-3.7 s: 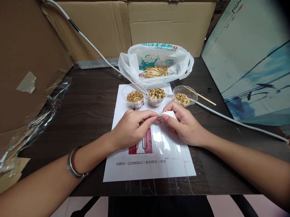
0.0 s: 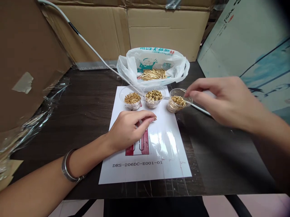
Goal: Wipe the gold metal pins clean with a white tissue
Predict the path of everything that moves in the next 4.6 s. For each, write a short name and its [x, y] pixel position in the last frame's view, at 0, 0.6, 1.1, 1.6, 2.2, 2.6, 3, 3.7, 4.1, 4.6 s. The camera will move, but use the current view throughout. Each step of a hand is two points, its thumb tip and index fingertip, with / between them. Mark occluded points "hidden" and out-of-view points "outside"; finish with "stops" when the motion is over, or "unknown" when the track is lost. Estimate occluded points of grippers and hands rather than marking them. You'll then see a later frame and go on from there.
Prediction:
white tissue: hidden hidden hidden hidden [190, 93] [197, 106] [184, 125] [181, 130] [179, 130] [178, 127]
gold metal pin: [155, 118] [156, 119] [156, 119] [156, 121] [156, 121] [155, 118] [157, 121] [156, 122] [157, 123] [157, 125]
small gold metal pin: hidden hidden hidden hidden [173, 99] [167, 101] [157, 117] [157, 122] [158, 122] [159, 124]
left hand: [153, 121]/[156, 120] [154, 121]/[157, 118] [154, 123]/[156, 121] [155, 122]/[157, 122] [155, 122]/[157, 122] [156, 121]/[154, 118] [157, 121]/[160, 120] [157, 124]/[160, 124] [158, 125]/[161, 124] [158, 126]/[160, 128]
right hand: [193, 96]/[188, 101] [178, 99]/[173, 100] [178, 100]/[173, 100] unknown

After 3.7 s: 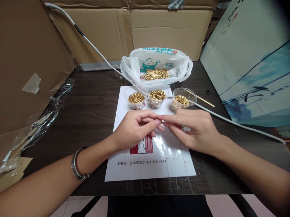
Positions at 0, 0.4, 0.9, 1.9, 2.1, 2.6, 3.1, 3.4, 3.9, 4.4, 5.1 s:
white tissue: [186, 128] [184, 128] [183, 125] [183, 124] [182, 124] [181, 122] [180, 124] [182, 123] [177, 123] [178, 123] [174, 126]
gold metal pin: [160, 121] [161, 121] [161, 124] [162, 121] [162, 121] [162, 120] [160, 120] [160, 120] [158, 121] [158, 122] [156, 125]
left hand: [161, 122]/[164, 122] [162, 123]/[165, 122] [162, 124]/[164, 126] [162, 122]/[159, 121] [161, 122]/[158, 123] [161, 123]/[162, 122] [160, 123]/[161, 123] [160, 122]/[160, 123] [158, 124]/[158, 124] [158, 124]/[157, 124] [158, 126]/[157, 128]
right hand: [170, 125]/[157, 119] [169, 126]/[159, 120] [166, 127]/[166, 123] [167, 123]/[168, 125] [167, 120]/[172, 125] [165, 118]/[169, 124] [164, 122]/[164, 124] [166, 120]/[165, 121] [163, 121]/[162, 122] [163, 122]/[163, 122] [161, 125]/[160, 126]

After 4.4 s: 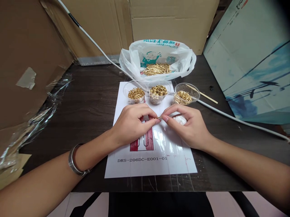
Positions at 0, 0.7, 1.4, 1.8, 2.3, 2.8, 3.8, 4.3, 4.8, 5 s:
white tissue: [179, 120] [175, 123] [173, 120] [172, 120] [173, 121] stops
gold metal pin: [159, 118] [157, 122] [155, 119] [155, 119] [155, 121] [154, 121] [155, 121] stops
left hand: [159, 120]/[157, 120] [158, 123]/[158, 124] [156, 121]/[157, 124] [155, 122]/[157, 123] stops
right hand: [164, 118]/[164, 118] [162, 122]/[161, 123] [160, 120]/[159, 121] stops

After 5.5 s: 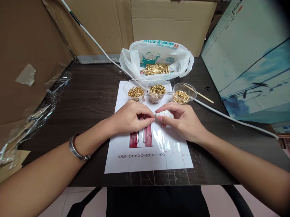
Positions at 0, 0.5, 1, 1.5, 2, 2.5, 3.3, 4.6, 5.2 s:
white tissue: [165, 115] [164, 116] [164, 116] [158, 117] [158, 118] [158, 118] [163, 118] [156, 119] [159, 119]
right hand: [158, 117]/[157, 113] [158, 118]/[153, 115] [158, 119]/[155, 116] [158, 120]/[158, 121] [157, 120]/[160, 124] [158, 121]/[161, 124] [159, 121]/[162, 121] [155, 118]/[160, 124] [156, 120]/[158, 125]

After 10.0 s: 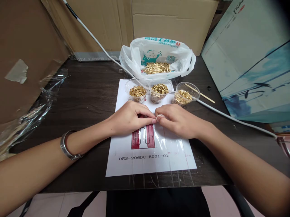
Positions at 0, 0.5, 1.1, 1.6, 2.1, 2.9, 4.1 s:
left hand: [155, 121]/[158, 123] [155, 121]/[157, 123] [153, 122]/[156, 124] [155, 124]/[157, 126] [154, 123]/[157, 127] [154, 123]/[155, 128] [153, 118]/[153, 122]

